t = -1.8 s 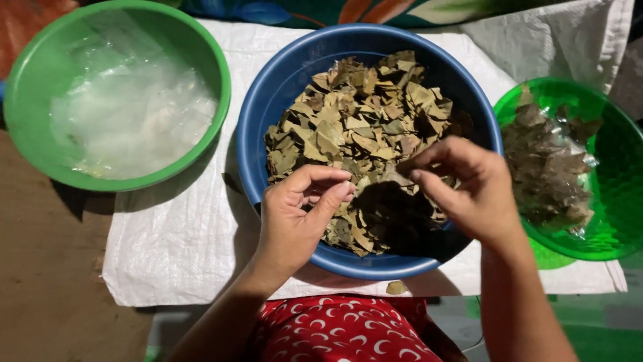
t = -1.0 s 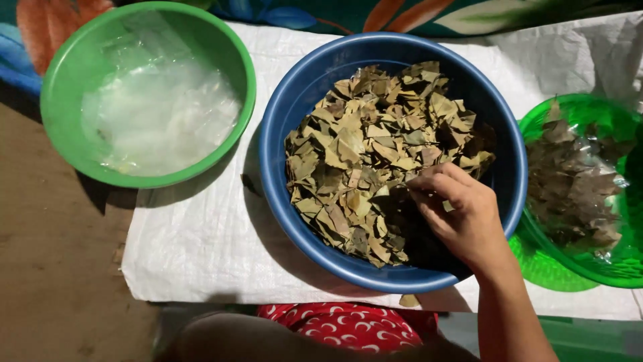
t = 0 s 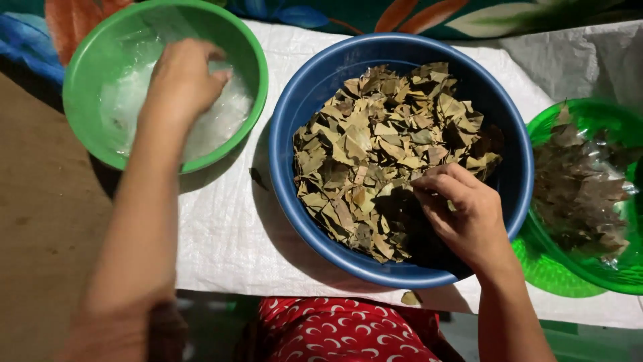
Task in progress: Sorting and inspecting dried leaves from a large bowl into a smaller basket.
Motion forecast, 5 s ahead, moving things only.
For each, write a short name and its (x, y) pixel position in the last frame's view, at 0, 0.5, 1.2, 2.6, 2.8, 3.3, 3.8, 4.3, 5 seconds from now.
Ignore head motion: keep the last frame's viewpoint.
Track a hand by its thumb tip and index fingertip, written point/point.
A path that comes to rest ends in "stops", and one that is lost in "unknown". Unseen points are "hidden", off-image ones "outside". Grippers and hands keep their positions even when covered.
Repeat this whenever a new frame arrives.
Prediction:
small clear plastic bag: hidden (210, 45) (308, 104) (394, 195) (392, 195) (388, 191) (391, 188) (386, 184) (385, 190)
small bunch of dried leaves: (416, 184) (418, 184) (424, 182) (413, 192) (412, 195) (417, 190) (435, 181) (440, 171) (400, 216)
left hand: (228, 76)/(223, 55) (209, 51)/(207, 47) (316, 95)/(320, 95) (411, 207)/(410, 179) (414, 214)/(407, 170) (406, 208)/(399, 148) (380, 188)/(380, 177) (376, 189)/(371, 178) (377, 183)/(371, 178)
right hand: (417, 197)/(415, 185) (417, 196)/(415, 186) (428, 188)/(426, 180) (410, 193)/(420, 194) (411, 200)/(415, 199) (425, 182)/(435, 187) (443, 189)/(433, 181) (463, 191)/(444, 165) (403, 222)/(406, 220)

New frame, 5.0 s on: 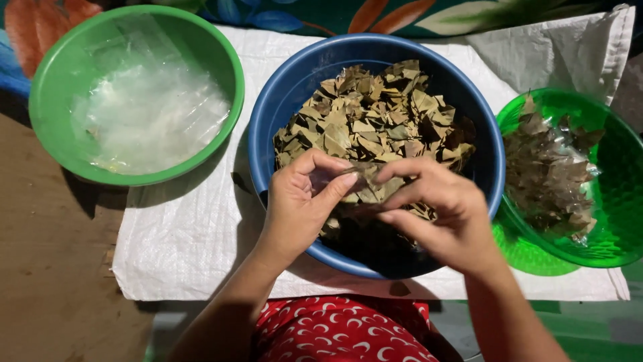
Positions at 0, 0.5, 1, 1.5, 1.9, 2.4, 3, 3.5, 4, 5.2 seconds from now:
small clear plastic bag: (362, 184) (338, 169) (353, 171) (351, 174) (354, 174) (362, 183) (365, 176) (365, 179) (363, 188) (366, 207)
small bunch of dried leaves: (378, 208) (389, 225) (397, 166) (403, 173) (393, 196) (375, 216) (373, 223) (408, 178) (385, 188) (384, 205)
left hand: (355, 178)/(348, 174) (326, 160)/(325, 165) (345, 174)/(340, 166) (344, 174)/(338, 150) (351, 177)/(340, 138) (358, 173)/(360, 160) (353, 166)/(357, 159) (356, 179)/(350, 157) (363, 190)/(363, 171) (392, 240)/(365, 141)
right hand: (381, 214)/(384, 212) (393, 235)/(395, 233) (415, 181)/(414, 168) (422, 184)/(420, 187) (402, 200)/(373, 167) (388, 204)/(368, 187) (381, 216)/(374, 208) (428, 181)/(436, 170) (398, 190)/(404, 186) (398, 201)/(400, 204)

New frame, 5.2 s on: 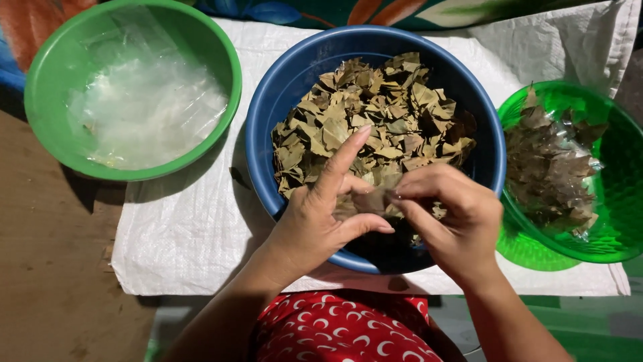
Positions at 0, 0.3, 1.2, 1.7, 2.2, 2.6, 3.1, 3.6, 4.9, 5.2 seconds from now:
small clear plastic bag: (364, 201) (360, 200) (364, 197) (369, 212) (370, 212) (370, 204) (360, 170) (348, 166) (348, 174) (340, 170)
small bunch of dried leaves: (382, 199) (384, 197) (385, 197) hidden hidden hidden hidden hidden (410, 166) (431, 150)
left hand: (390, 234)/(362, 134) (386, 228)/(343, 127) (357, 208)/(320, 126) (366, 223)/(328, 124) (371, 224)/(347, 128) (378, 227)/(359, 138) (344, 169)/(341, 164) (339, 166)/(337, 146) (332, 159)/(334, 167) (324, 152)/(329, 167)
right hand: (396, 195)/(398, 198) (401, 191)/(410, 194) (398, 196)/(408, 199) (398, 215)/(382, 212) (383, 220)/(384, 220) (380, 203)/(409, 217) (403, 181)/(392, 171) (396, 186)/(393, 185) (421, 165)/(410, 163) (406, 157)/(420, 135)

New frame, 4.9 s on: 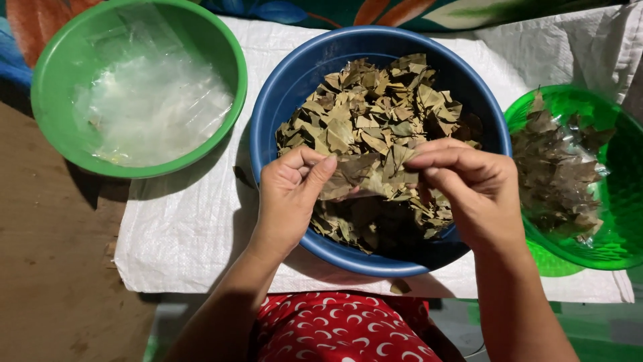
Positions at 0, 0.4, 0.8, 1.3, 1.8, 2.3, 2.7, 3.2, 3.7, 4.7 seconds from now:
small clear plastic bag: (352, 176) (344, 172) (348, 178) (358, 183) (354, 188) (340, 188) (336, 168) (337, 169) (343, 173) (348, 178)
small bunch of dried leaves: (414, 169) (436, 154) (403, 182) (389, 178) (372, 184) (389, 168) (395, 172) (403, 176) (411, 181) (387, 176)
left hand: (336, 161)/(337, 169) (328, 154)/(333, 169) (334, 167)/(339, 172) (343, 176)/(346, 173) (350, 182)/(357, 171) (335, 168)/(340, 164) (321, 153)/(323, 135) (334, 162)/(327, 139) (348, 176)/(335, 141) (351, 179)/(342, 146)
right hand: (425, 168)/(414, 166) (410, 160)/(425, 139) (401, 193)/(387, 181) (389, 188)/(406, 197) (381, 184)/(379, 179) (391, 170)/(385, 162) (369, 223)/(345, 195) (385, 199)/(388, 197) (401, 172)/(399, 149) (382, 165)/(390, 151)

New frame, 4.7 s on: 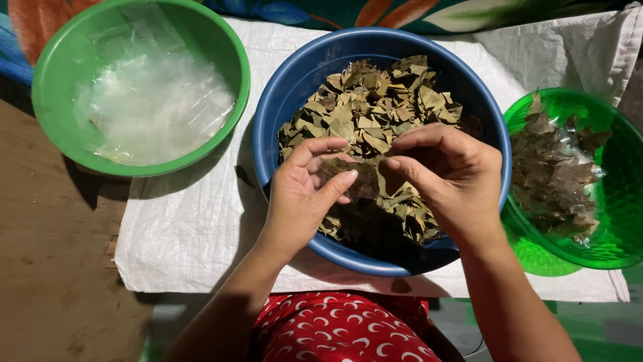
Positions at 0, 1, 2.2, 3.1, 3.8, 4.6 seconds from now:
small clear plastic bag: (352, 177) (333, 159) (360, 170) (361, 177) (353, 183) (355, 181)
small bunch of dried leaves: (392, 175) (391, 149) (389, 157) (386, 169) (377, 169) (378, 164)
left hand: (355, 177)/(346, 145) (334, 178)/(340, 142) (358, 177)/(377, 160) (365, 184)/(379, 175) (373, 199)/(371, 190) (381, 203)/(375, 166)
right hand: (386, 164)/(395, 150) (396, 156)/(405, 135) (395, 155)/(388, 151) (385, 171)/(382, 170) (388, 169)/(382, 159) (381, 171)/(386, 167)

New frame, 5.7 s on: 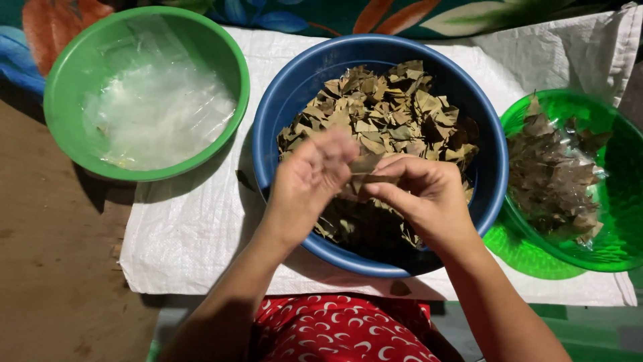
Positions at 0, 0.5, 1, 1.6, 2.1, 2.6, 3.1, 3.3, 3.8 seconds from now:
small clear plastic bag: (357, 179) (362, 182) (362, 190) (356, 186) (359, 195) (367, 211) (366, 206) (368, 207) (359, 203)
small bunch of dried leaves: (374, 175) (431, 144) (403, 170) (409, 154) (400, 180) (392, 195) (383, 204) (384, 203) (375, 208)
left hand: (348, 167)/(349, 134) (357, 181)/(359, 177) (361, 182)/(364, 179) (348, 179)/(356, 176) (355, 187)/(362, 180) (363, 205)/(373, 189) (364, 197)/(370, 182) (366, 198)/(370, 182) (377, 215)/(356, 147)
right hand: (360, 194)/(365, 188) (424, 153)/(435, 133) (396, 176)/(402, 172) (417, 160)/(402, 156) (412, 187)/(402, 168) (402, 203)/(399, 179) (390, 195)/(382, 185) (398, 193)/(402, 162) (384, 203)/(379, 158)

